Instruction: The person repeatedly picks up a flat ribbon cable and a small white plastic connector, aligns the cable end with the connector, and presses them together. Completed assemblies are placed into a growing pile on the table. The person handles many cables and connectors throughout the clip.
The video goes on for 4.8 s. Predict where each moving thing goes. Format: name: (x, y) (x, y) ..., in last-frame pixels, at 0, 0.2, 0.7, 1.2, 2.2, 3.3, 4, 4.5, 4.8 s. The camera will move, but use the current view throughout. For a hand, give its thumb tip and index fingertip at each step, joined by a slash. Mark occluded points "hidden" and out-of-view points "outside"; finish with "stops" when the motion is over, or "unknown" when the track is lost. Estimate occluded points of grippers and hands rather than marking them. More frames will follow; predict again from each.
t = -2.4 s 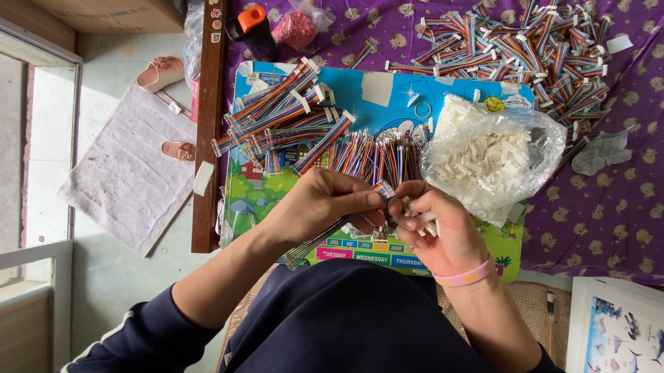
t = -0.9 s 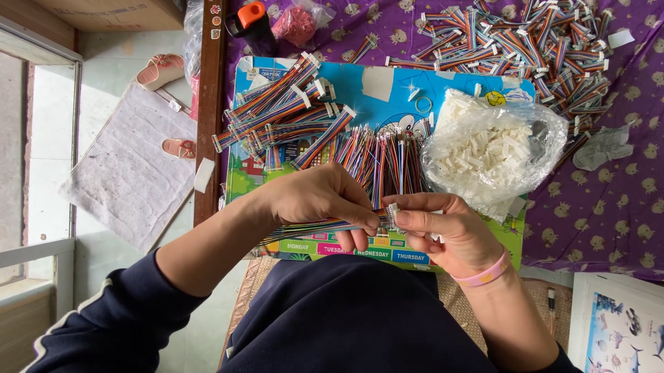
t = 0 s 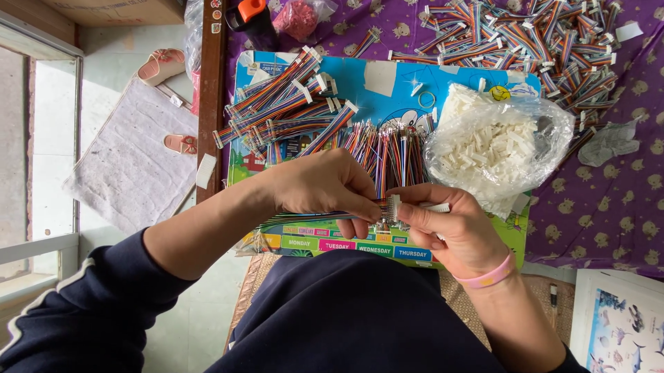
multicolored ribbon cable: (316, 218) (318, 220) (318, 221) (315, 213) (309, 114) stops
small white plastic connector: (395, 208) (393, 206) (389, 202) (384, 203) (335, 87) stops
multicolored ribbon cable: hidden hidden hidden hidden hidden (385, 153) (367, 166) (373, 207) (369, 213)
handful of white connectors: (438, 209) (433, 211) (425, 211) (417, 210) hidden hidden hidden hidden hidden
left hand: (380, 217)/(384, 222) (377, 215)/(378, 223) (374, 211)/(372, 233) (376, 209)/(366, 227) (377, 176)/(362, 184) (395, 196)/(388, 206) (359, 108)/(372, 109) (413, 174)/(407, 190) (407, 186)/(402, 199)
right hand: (399, 211)/(390, 193) (392, 209)/(389, 194) (390, 210)/(387, 199) (381, 208)/(381, 203) (426, 176)/(415, 191) (400, 217)/(392, 232) (383, 229)/(400, 258) (426, 152)/(427, 184) (418, 162)/(399, 167)

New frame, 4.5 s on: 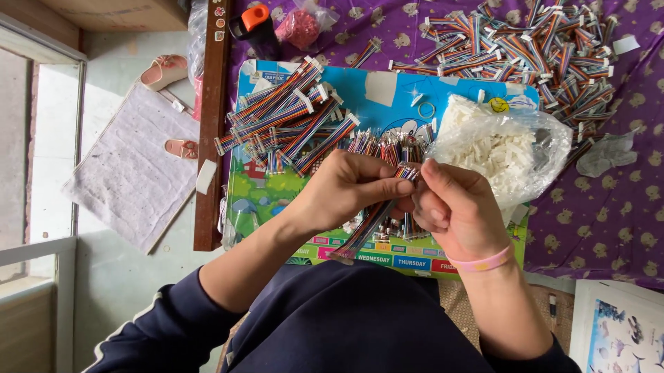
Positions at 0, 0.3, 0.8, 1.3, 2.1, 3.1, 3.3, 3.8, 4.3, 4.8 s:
multicolored ribbon cable: (371, 220) (368, 225) (364, 227) (353, 220) (351, 229) (333, 231) (332, 231) (330, 228) stops
small white plastic connector: hidden hidden hidden hidden (401, 201) (406, 222) stops
handful of white connectors: hidden hidden hidden hidden (421, 238) (441, 243) stops
left hand: (412, 188)/(406, 204) (406, 199)/(401, 212) (401, 195)/(396, 212) (397, 194)/(394, 205) (389, 215)/(391, 223) (390, 237)/(386, 240) (389, 236)/(385, 239) (385, 232)/(384, 236) (386, 234)/(385, 238) (387, 228)/(390, 231)
right hand: (425, 166)/(425, 197) (416, 175)/(398, 180) (416, 181)/(400, 175) (410, 170)/(397, 171) (404, 199)/(394, 194) (414, 227)/(403, 210) (416, 226)/(401, 211) (411, 223)/(396, 209) (411, 226)/(394, 208) (410, 221)/(394, 202)

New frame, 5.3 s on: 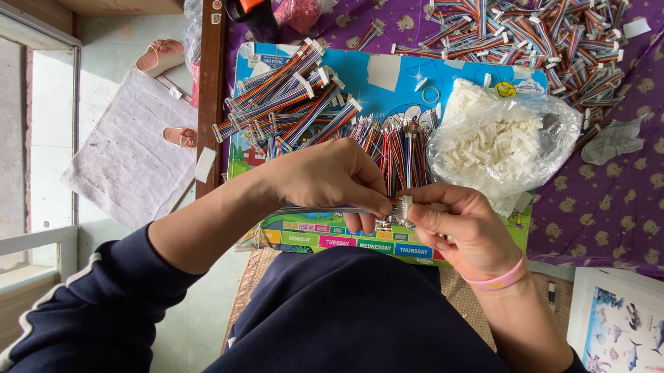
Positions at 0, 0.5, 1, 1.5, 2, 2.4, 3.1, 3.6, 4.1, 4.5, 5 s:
multicolored ribbon cable: (328, 210) (332, 214) (330, 214) (339, 200) (350, 191) (329, 191) (338, 190) (283, 88) stops
small white plastic connector: (407, 208) (406, 207) (399, 207) (401, 194) (401, 190) (397, 193) (393, 199) (354, 155) (318, 116) stops
handful of white connectors: (442, 223) (436, 217) (430, 211) hidden hidden hidden hidden hidden hidden hidden hidden
left hand: (389, 211)/(392, 217) (393, 216)/(389, 223) (383, 214)/(379, 231) (383, 200)/(379, 217) (388, 201)/(385, 179) (392, 198)/(386, 196) (380, 185)/(372, 193) (343, 102)/(339, 108) (365, 182)/(351, 195) (378, 187)/(367, 208) (383, 173)/(397, 196)
right hand: (410, 212)/(399, 194) (411, 211)/(405, 199) (400, 212)/(396, 203) (404, 201)/(400, 188) (402, 193)/(398, 183) (402, 194)/(395, 186) (394, 204)/(390, 194) (428, 160)/(413, 167) (368, 198)/(367, 216) (392, 200)/(405, 233) (415, 202)/(409, 222)

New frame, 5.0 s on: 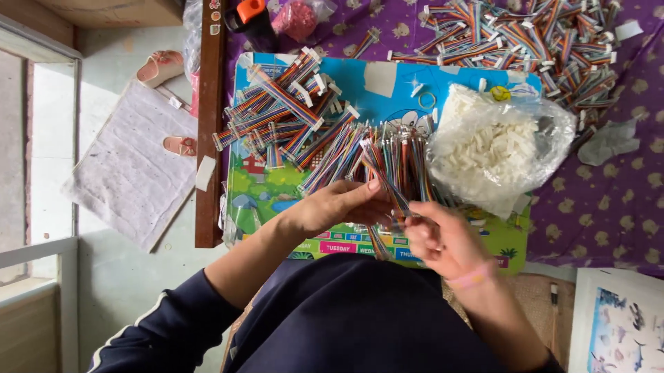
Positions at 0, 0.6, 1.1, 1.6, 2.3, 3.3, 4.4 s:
multicolored ribbon cable: (386, 181) (398, 155) (375, 165) (382, 158) (368, 228) (361, 241) (348, 217)
left hand: (382, 179)/(395, 201) (399, 204)/(413, 204) (397, 176)/(399, 197) (391, 198)/(388, 218) (413, 191)/(410, 201) (417, 203)/(412, 218) (395, 188)/(396, 198)
right hand: (414, 207)/(409, 227) (399, 211)/(394, 223) (387, 228)/(403, 244) (388, 220)/(398, 234) (416, 168)/(407, 184) (414, 168)/(400, 178) (412, 180)/(418, 216)

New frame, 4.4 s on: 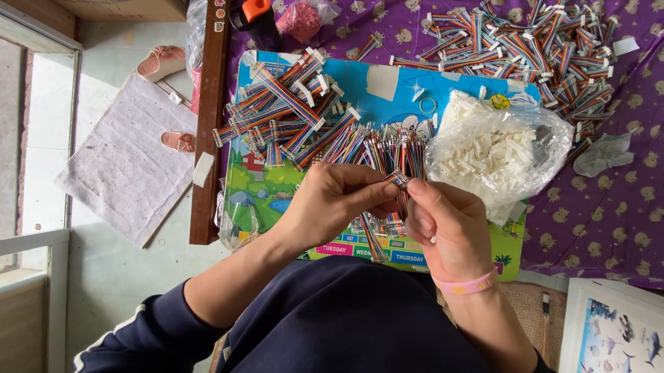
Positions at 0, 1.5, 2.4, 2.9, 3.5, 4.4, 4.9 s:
multicolored ribbon cable: (348, 216) (342, 234) (323, 228) (320, 226) (318, 220) (314, 224) (327, 208)
small white plastic connector: hidden (401, 217) (396, 220) (396, 219) (395, 213) (384, 216) (393, 199)
handful of white connectors: (433, 239) hidden (438, 244) (439, 245) (431, 235) (418, 221) hidden
left hand: (396, 188)/(396, 199) (392, 229)/(394, 234) (382, 230)/(383, 235) (381, 231)/(381, 234) (380, 223)/(380, 227) (373, 219)/(362, 238) (380, 199)/(365, 218)
right hand: (412, 181)/(417, 218) (397, 218)/(388, 209) (404, 217)/(392, 207) (405, 224)/(394, 208) (397, 217)/(393, 212) (379, 219)/(380, 216) (391, 203)/(391, 200)

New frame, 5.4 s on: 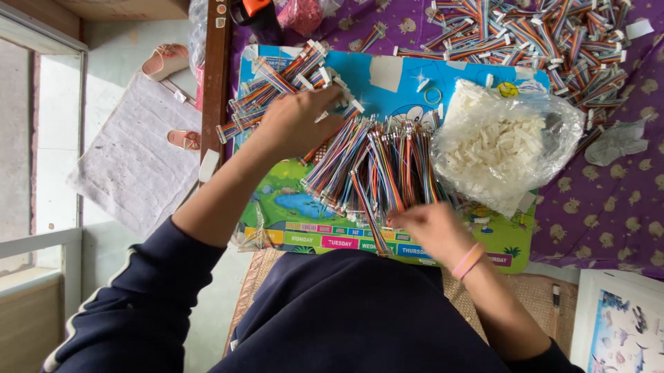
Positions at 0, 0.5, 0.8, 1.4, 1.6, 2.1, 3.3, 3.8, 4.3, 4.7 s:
multicolored ribbon cable: (367, 210) (410, 170) (395, 167) (363, 224) (360, 224) (345, 208) (340, 229) (333, 219) stops
small white plastic connector: hidden hidden hidden hidden hidden (424, 183) (413, 211) (406, 208) (406, 201) (406, 198)
handful of white connectors: hidden hidden (425, 229) (426, 219) (427, 215) (428, 207) (442, 235) (450, 232) (450, 231) hidden
left hand: (342, 121)/(342, 105) (383, 217)/(392, 223) (396, 204)/(393, 218) (418, 190)/(413, 203) (415, 189)/(412, 203) (388, 174)/(388, 185) (401, 224)/(402, 228) (392, 218)/(393, 222) stops
right hand: (394, 219)/(397, 234) (395, 229)/(398, 242) (389, 233)/(395, 247) (418, 158)/(400, 165) (409, 165)/(398, 165) (428, 179)/(408, 158) (408, 216)/(396, 205) (414, 213)/(402, 195) (410, 206)/(401, 191) (410, 202)/(401, 194)

